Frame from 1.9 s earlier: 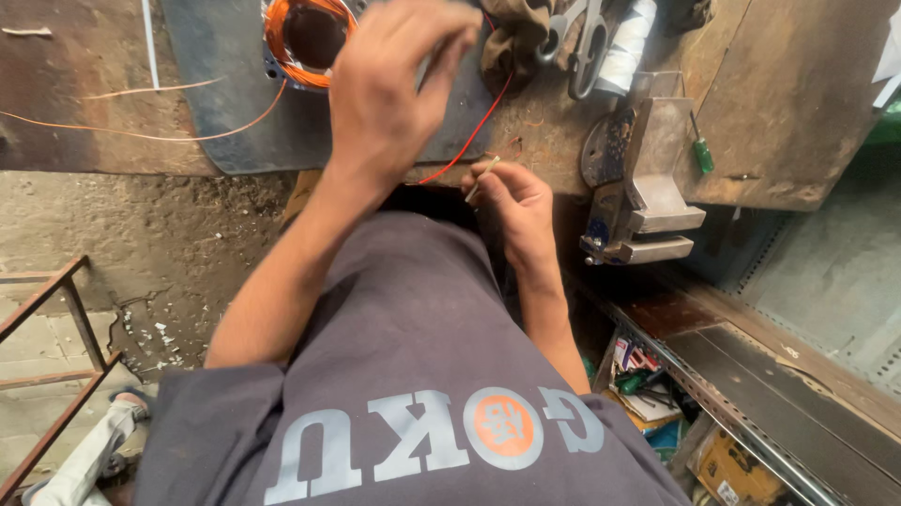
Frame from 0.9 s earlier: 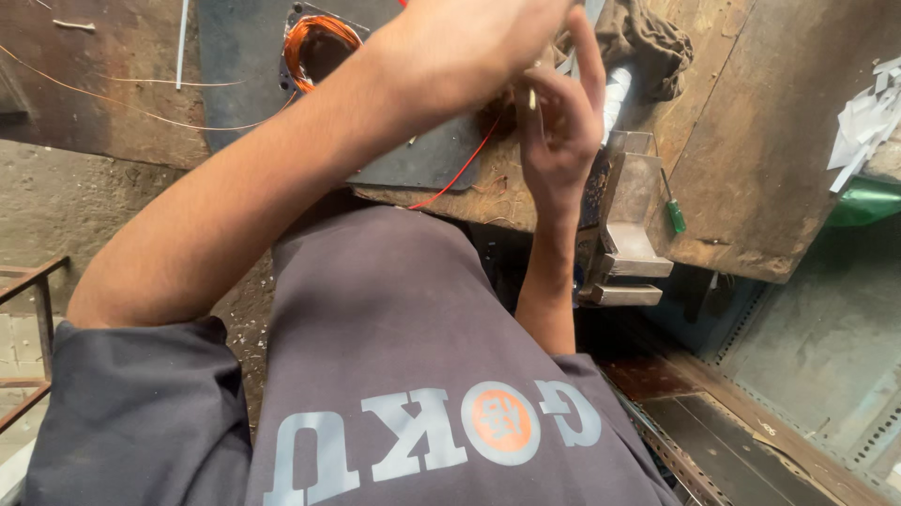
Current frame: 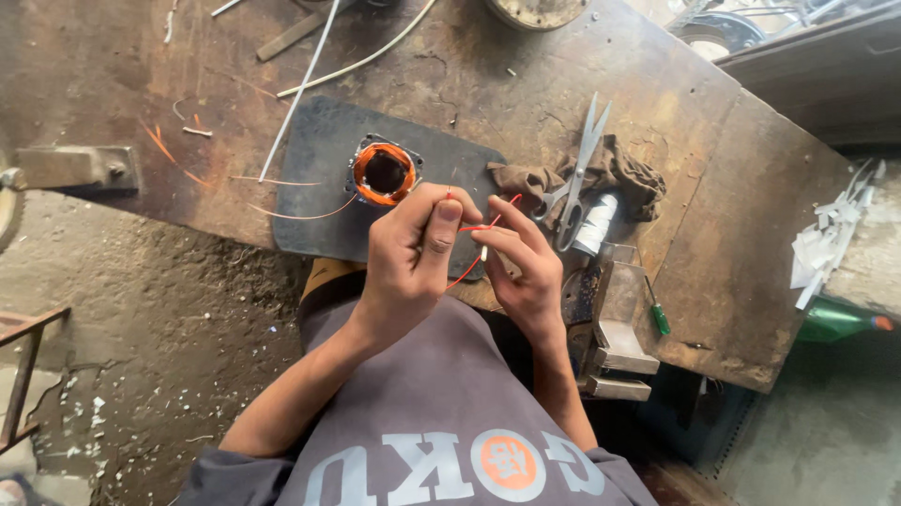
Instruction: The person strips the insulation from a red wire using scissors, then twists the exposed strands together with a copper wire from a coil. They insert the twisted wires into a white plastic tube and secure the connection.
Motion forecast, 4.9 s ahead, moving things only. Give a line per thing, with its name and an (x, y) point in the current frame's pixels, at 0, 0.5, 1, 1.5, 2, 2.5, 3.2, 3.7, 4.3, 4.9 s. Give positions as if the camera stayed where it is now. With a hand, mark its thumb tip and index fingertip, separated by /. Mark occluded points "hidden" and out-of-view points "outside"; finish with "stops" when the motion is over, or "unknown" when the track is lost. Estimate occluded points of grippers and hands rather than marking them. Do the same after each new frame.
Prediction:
red insulated wire: (476, 256) (490, 192) (487, 190) (485, 187) (486, 182) (422, 189) (446, 273) (426, 157) (423, 164) (420, 180)
short white sleeve tube: (484, 252) (552, 259) (584, 276) (575, 263) (594, 257) (553, 257) hidden hidden (448, 218) hidden
short white sleeve tube: (418, 183) (418, 183) (418, 183) (418, 183) (418, 183) (418, 183) (518, 208) (604, 229) (626, 230) (628, 226)
left hand: (454, 209)/(470, 219) (499, 247)/(515, 229) (517, 258)/(524, 234) (516, 249)/(539, 200) (523, 246)/(529, 226) (513, 246)/(544, 201) (535, 128)/(542, 122) (523, 228)/(517, 215) (532, 259)/(531, 252) (515, 240)/(519, 227)
right hand: (488, 249)/(482, 230) (530, 249)/(538, 231) (560, 270)/(572, 253) (544, 262)/(562, 248) (565, 256)/(580, 243) (527, 258)/(544, 241) (461, 236)/(453, 219) (572, 267)/(586, 241) (588, 265)/(603, 248) (590, 248)/(603, 233)

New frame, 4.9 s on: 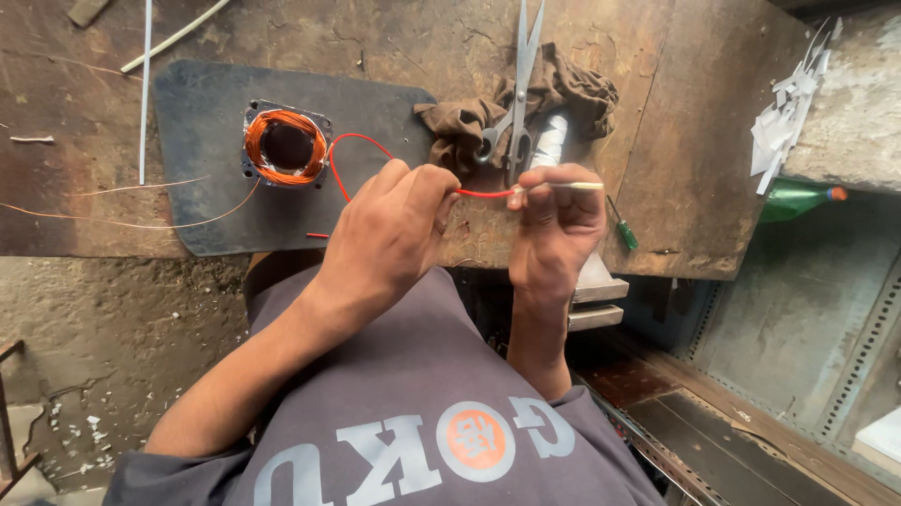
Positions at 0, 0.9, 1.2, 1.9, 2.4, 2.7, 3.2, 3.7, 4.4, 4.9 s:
red insulated wire: (342, 139) (332, 172) (353, 183) (402, 206) (380, 200) (375, 213) (374, 240) (371, 239) (347, 248) (327, 244)
short white sleeve tube: (560, 187) (473, 207) (439, 220) (369, 247) (302, 289) (262, 283) (281, 278) (271, 272) (241, 262) hidden
long copper coil lead wire: (141, 226) (141, 226) (141, 226) (141, 226) (141, 226) (263, 178) (308, 230) (309, 226) (296, 221) (288, 215)
left hand: (453, 200)/(453, 186) (444, 235)/(447, 162) (445, 221)/(453, 188) (337, 260)/(337, 236) (319, 319)/(316, 302) (269, 288)/(269, 279) (303, 260)/(301, 261) (303, 255)/(300, 256) (297, 248)/(296, 228) (303, 247)/(297, 234)
right hand: (537, 193)/(549, 173) (455, 208)/(456, 186) (428, 228)/(420, 214) (390, 247)/(373, 229) (294, 222)/(270, 224) (332, 228)/(317, 235) (332, 288)/(329, 281) (327, 274)/(333, 268) (326, 276)/(329, 273) (306, 267)/(311, 251)

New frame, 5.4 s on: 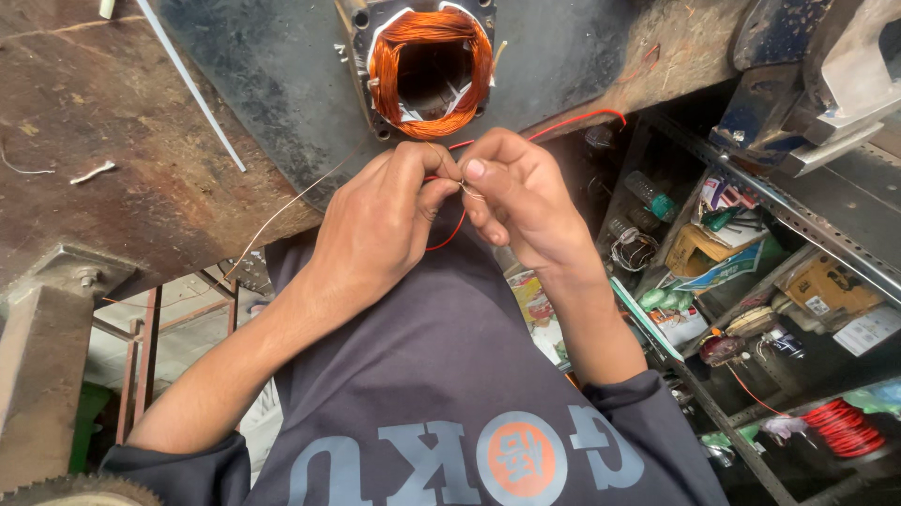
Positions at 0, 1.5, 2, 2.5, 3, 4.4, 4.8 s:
red insulated wire: (458, 228) (466, 221) (463, 221) (453, 235) (462, 223) (453, 233) (479, 181)
long copper coil lead wire: (472, 191) (456, 183) (455, 183) (453, 175) (453, 179) (447, 183) (452, 193)
right hand: (475, 167)/(471, 173) (464, 158)/(470, 146) (454, 161)/(455, 148) (454, 191)/(452, 179) (452, 164)/(448, 150) (453, 184)/(453, 173) (460, 206)/(459, 193)

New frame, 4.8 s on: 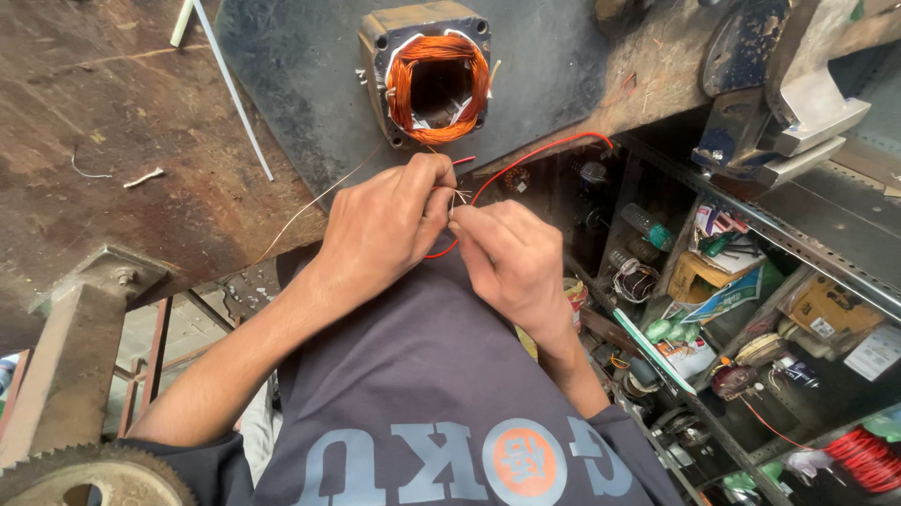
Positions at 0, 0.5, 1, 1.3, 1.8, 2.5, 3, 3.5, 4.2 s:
red insulated wire: (480, 191) (467, 220) (485, 188) (505, 174) (488, 186) (476, 202) (512, 168) (457, 244) (457, 242)
long copper coil lead wire: (456, 197) (453, 179) (453, 197) (449, 190) (454, 193) (459, 192) (451, 193) (455, 197) (459, 196)
right hand: (464, 214)/(462, 201) (461, 183)/(463, 175) (459, 222)/(461, 211) (450, 192)/(452, 182) (458, 200)/(458, 190) (458, 205)/(483, 172) (469, 191)/(455, 198) (456, 195)/(468, 191) (468, 192)/(475, 184)

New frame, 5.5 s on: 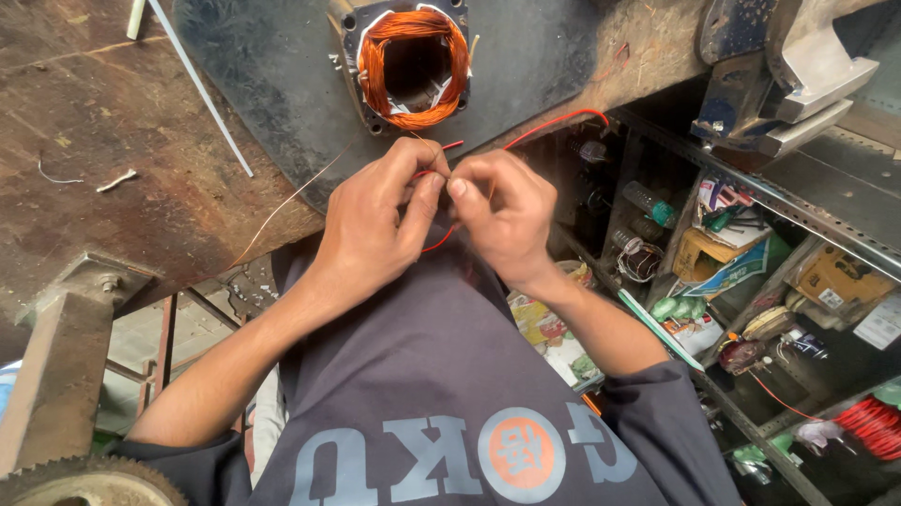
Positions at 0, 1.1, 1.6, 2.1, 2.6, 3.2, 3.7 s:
red insulated wire: (450, 232) (414, 174) (415, 173) (413, 172) (410, 172) (405, 172) (400, 172)
long copper coil lead wire: (448, 177) (458, 179) (446, 182) (443, 177) (455, 172) (440, 183) (464, 169)
left hand: (435, 180)/(434, 165) (430, 179)/(430, 167) (428, 181)/(428, 174) (427, 177)/(426, 161) (428, 171)/(425, 158) (428, 181)/(428, 168) (421, 173)/(416, 160)
right hand: (462, 172)/(464, 163) (474, 199)/(481, 178) (458, 177)/(457, 174) (457, 171)/(468, 161) (457, 202)/(465, 192) (454, 181)/(448, 193) (562, 160)/(564, 145)

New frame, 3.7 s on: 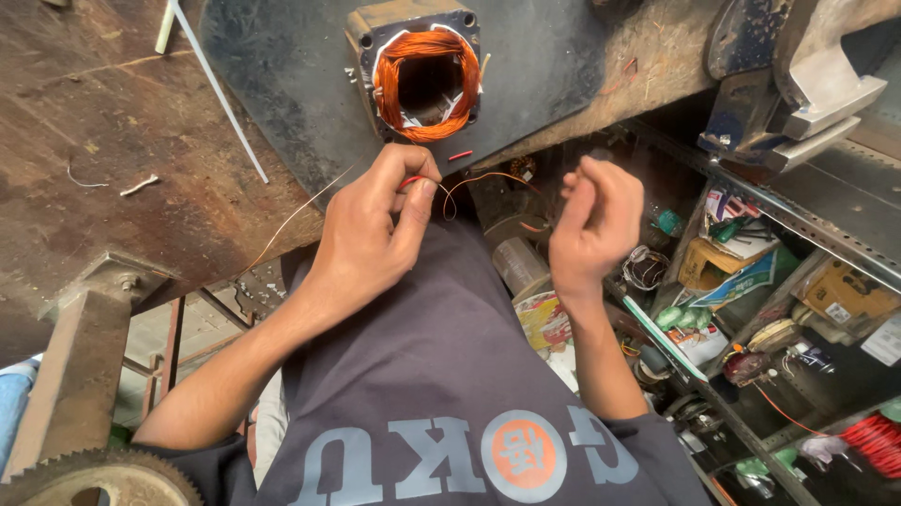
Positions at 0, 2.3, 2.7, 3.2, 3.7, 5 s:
red insulated wire: (410, 181) (427, 191) (430, 188) (436, 196) (436, 198) (455, 172)
long copper coil lead wire: (472, 179) (484, 197) (484, 185) (505, 188) (461, 193) hidden
large metal scissors: hidden hidden (623, 276) (488, 221) (544, 196) (659, 90)
left hand: (429, 182)/(425, 169) (453, 198)/(445, 180) (460, 189)/(452, 185) (462, 199)/(460, 185) (465, 202)/(460, 185) (432, 176)/(442, 140)

